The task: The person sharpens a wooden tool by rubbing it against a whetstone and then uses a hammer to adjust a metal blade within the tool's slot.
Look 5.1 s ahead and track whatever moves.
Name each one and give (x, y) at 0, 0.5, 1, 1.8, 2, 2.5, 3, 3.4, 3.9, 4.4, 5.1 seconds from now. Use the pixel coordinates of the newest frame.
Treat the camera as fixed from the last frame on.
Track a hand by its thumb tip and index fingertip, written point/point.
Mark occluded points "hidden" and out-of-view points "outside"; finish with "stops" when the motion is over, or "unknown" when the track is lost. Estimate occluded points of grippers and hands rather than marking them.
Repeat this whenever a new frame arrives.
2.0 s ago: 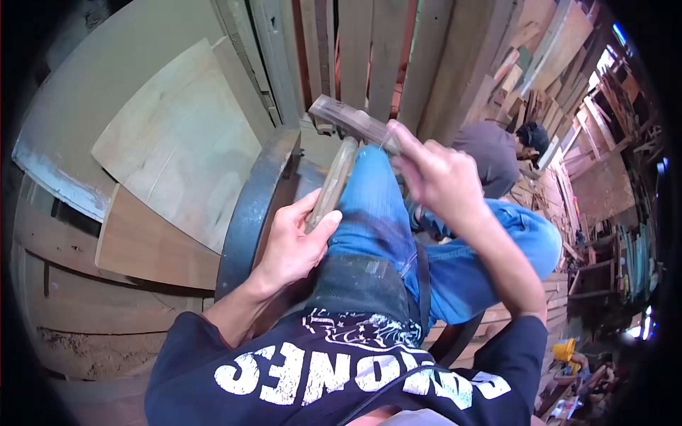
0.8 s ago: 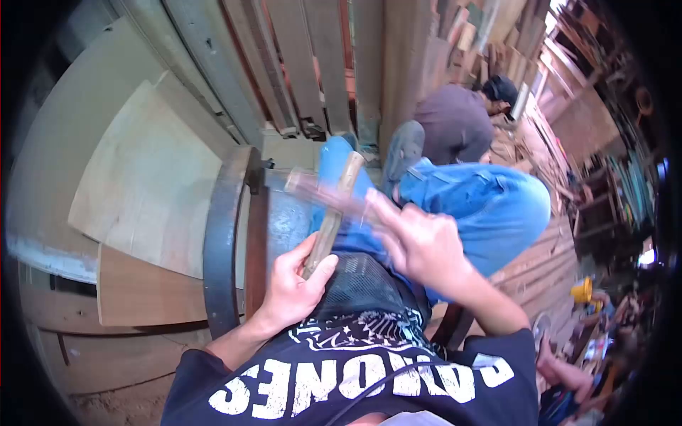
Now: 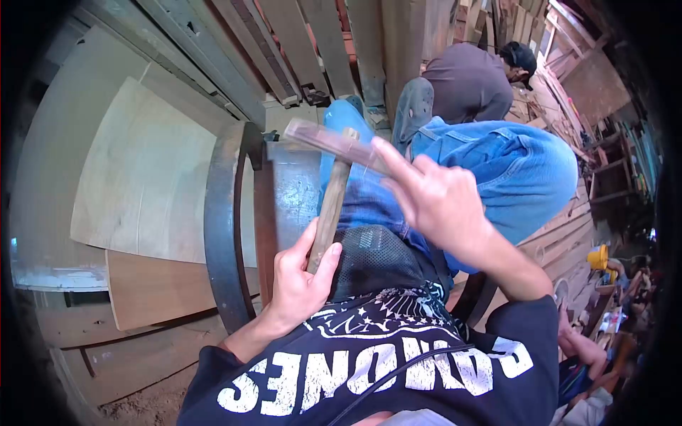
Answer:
round wooden stick: (331, 204) (312, 188) (326, 201) (325, 202) (324, 202) (331, 219) (313, 204) (309, 207) (306, 214) (313, 219) (290, 216)
long wooden block with sandpaper nailed on: (346, 148) (382, 85) (393, 104) (379, 125) (379, 126) (386, 129) (371, 139) (362, 142) (328, 184) (323, 192) (289, 193)
left hand: (336, 249)/(326, 222) (314, 231)/(313, 205) (319, 242)/(324, 229) unknown
right hand: (391, 195)/(377, 151) (411, 132)/(410, 89) (415, 148)/(420, 108) (407, 163)/(405, 122) (406, 166)/(407, 120) (398, 172)/(410, 120) (402, 171)/(412, 169) (395, 175)/(403, 181) (366, 211)/(374, 211) (355, 207)/(384, 196) (325, 200)/(363, 188)

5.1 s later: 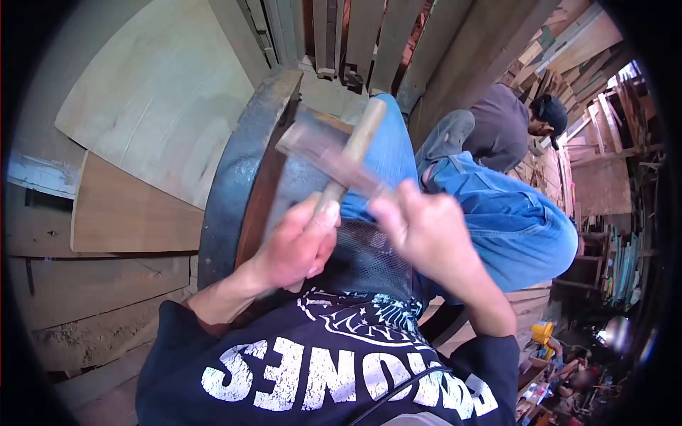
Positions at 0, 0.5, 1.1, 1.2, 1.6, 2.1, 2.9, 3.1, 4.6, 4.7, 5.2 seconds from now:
round wooden stick: (334, 193) (332, 200) (340, 203) (335, 195) (341, 200) (345, 199) (363, 202) (357, 207) (351, 188) (362, 184) (354, 172)
long wooden block with sandpaper nailed on: (341, 168) (339, 179) (394, 115) (355, 153) (385, 127) (382, 135) (462, 112) (439, 127) (389, 143) (453, 106) (367, 185)
left hand: (331, 205)/(334, 228) (351, 226)/(336, 231) (353, 235)/(338, 238) (351, 234)/(335, 236) (353, 238)/(335, 239) (354, 243)/(335, 244) (351, 226)/(362, 235) (357, 233)/(365, 209) (353, 229)/(348, 190) (355, 225)/(347, 181) (338, 209)/(350, 201)
right hand: (381, 192)/(415, 195) (378, 204)/(413, 200) (403, 170)/(434, 177) (394, 182)/(428, 184) (405, 169)/(435, 176) (406, 184)/(439, 186) (473, 162)/(477, 171) (450, 192)/(469, 144) (425, 191)/(417, 143) (451, 166)/(454, 118) (420, 225)/(396, 187)

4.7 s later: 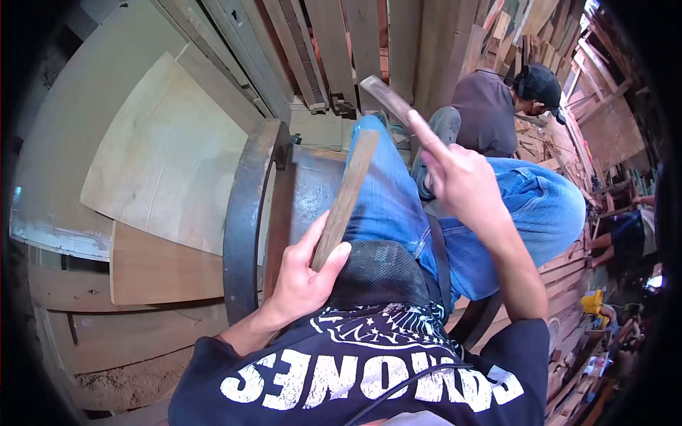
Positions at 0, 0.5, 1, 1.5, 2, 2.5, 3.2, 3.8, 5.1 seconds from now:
round wooden stick: (342, 208) (333, 199) (345, 207) (354, 212) (370, 217) (382, 226) (426, 230) (404, 236) (384, 173)
long wooden block with sandpaper nailed on: (405, 113) (344, 207) (411, 136) (431, 117) (446, 117) (472, 129) (489, 144) (443, 177) (468, 141)
left hand: (343, 244)/(331, 208) (325, 233)/(337, 224) (337, 246)/(333, 215) (346, 250)/(340, 225) (350, 253)/(347, 227) (352, 251)/(351, 230) (416, 190)/(421, 197) (411, 200)/(409, 211) (392, 168)/(381, 187)
right hand: (422, 168)/(408, 124) (405, 231)/(365, 203) (436, 186)/(425, 142) (421, 181)/(429, 135) (409, 189)/(410, 162) (445, 204)/(429, 187) (471, 201)/(466, 187) (434, 225)/(435, 212) (459, 180)/(450, 169)

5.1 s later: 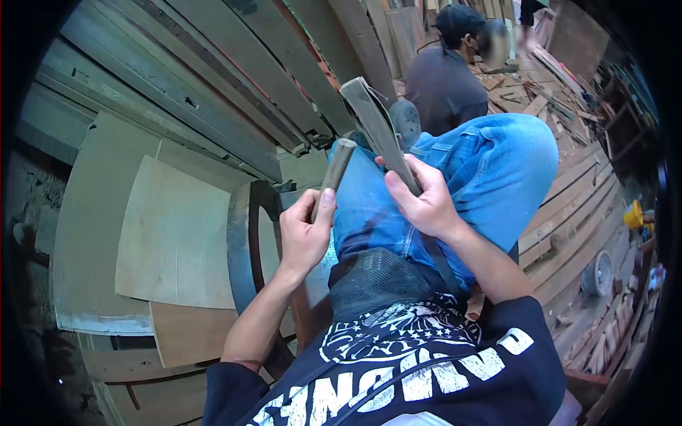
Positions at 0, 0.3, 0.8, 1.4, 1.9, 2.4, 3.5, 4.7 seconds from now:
round wooden stick: (325, 197) (309, 198) (306, 208) (299, 213) (300, 213) (301, 217) (305, 214) (311, 216)
long wooden block with sandpaper nailed on: (382, 135) (362, 147) (351, 165) stops
left hand: (327, 191)/(330, 209) (322, 186)/(321, 205) (325, 190)/(317, 185) (326, 191)/(312, 167) (330, 195)/(317, 172) (332, 195)/(317, 173) (331, 193)/(323, 176) (335, 197)/(330, 192)
right hand: (383, 176)/(381, 167) (383, 181)/(374, 179) (374, 193)/(371, 190) (377, 189)/(375, 206) (377, 191)/(380, 204) stops

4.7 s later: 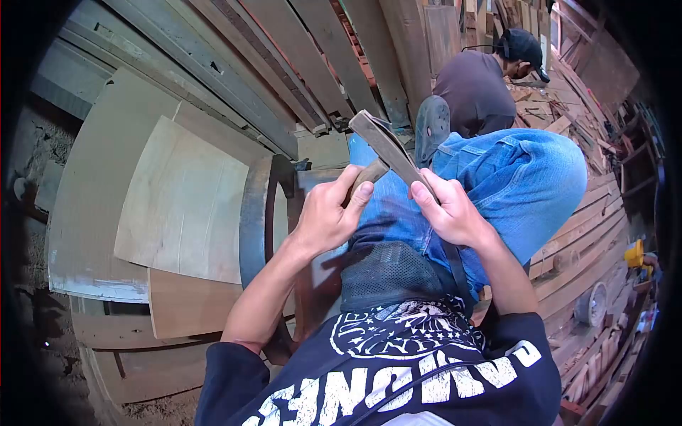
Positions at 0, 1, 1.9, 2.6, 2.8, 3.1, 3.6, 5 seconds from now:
round wooden stick: (341, 199) (335, 188) (355, 211) (345, 204) (334, 204) (324, 219) (322, 215) (330, 210)
long wooden block with sandpaper nailed on: (391, 152) (405, 146) (380, 173) (376, 189) (368, 191) (362, 188) (364, 183) (368, 179)
left hand: (371, 184)/(363, 178) (365, 181)/(360, 162) (390, 206)/(364, 211) (366, 193)/(359, 199) (352, 190)/(347, 194) (358, 198)/(354, 196) (359, 195)/(354, 191) (364, 196)/(358, 192)
right hand: (414, 187)/(416, 194) (422, 183)/(419, 192) (401, 206)/(412, 205) (398, 224)/(407, 220) (391, 229)/(401, 222) (383, 227)/(398, 221) (381, 224)/(401, 221) (386, 215)/(397, 211)

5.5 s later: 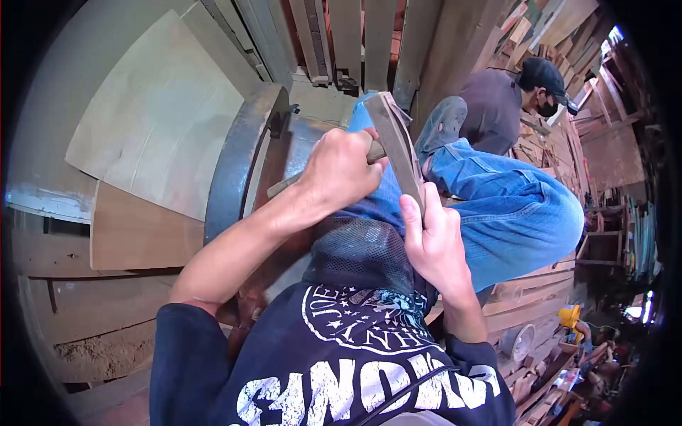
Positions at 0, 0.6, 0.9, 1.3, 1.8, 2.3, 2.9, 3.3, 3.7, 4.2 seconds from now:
round wooden stick: (328, 170) (330, 166) (330, 163) (322, 156) (322, 158) (322, 158) (322, 161) (322, 158) stops
long wooden block with sandpaper nailed on: (399, 151) (398, 144) (393, 136) (389, 141) (390, 139) (390, 136) (391, 139) (390, 131) (395, 138) (396, 136)
left hand: (382, 163)/(375, 142) (380, 157)/(373, 133) (379, 157)/(371, 143) (372, 149)/(360, 142) (373, 152)/(361, 138) (375, 148)/(366, 129) (375, 149)/(362, 144) (375, 150)/(362, 141) (378, 151)/(374, 125) (380, 153)/(377, 131)
right hand: (403, 199)/(415, 199) (396, 194)/(413, 196) (392, 193)/(413, 193) (387, 196)/(411, 197) (388, 195)/(414, 197) stops

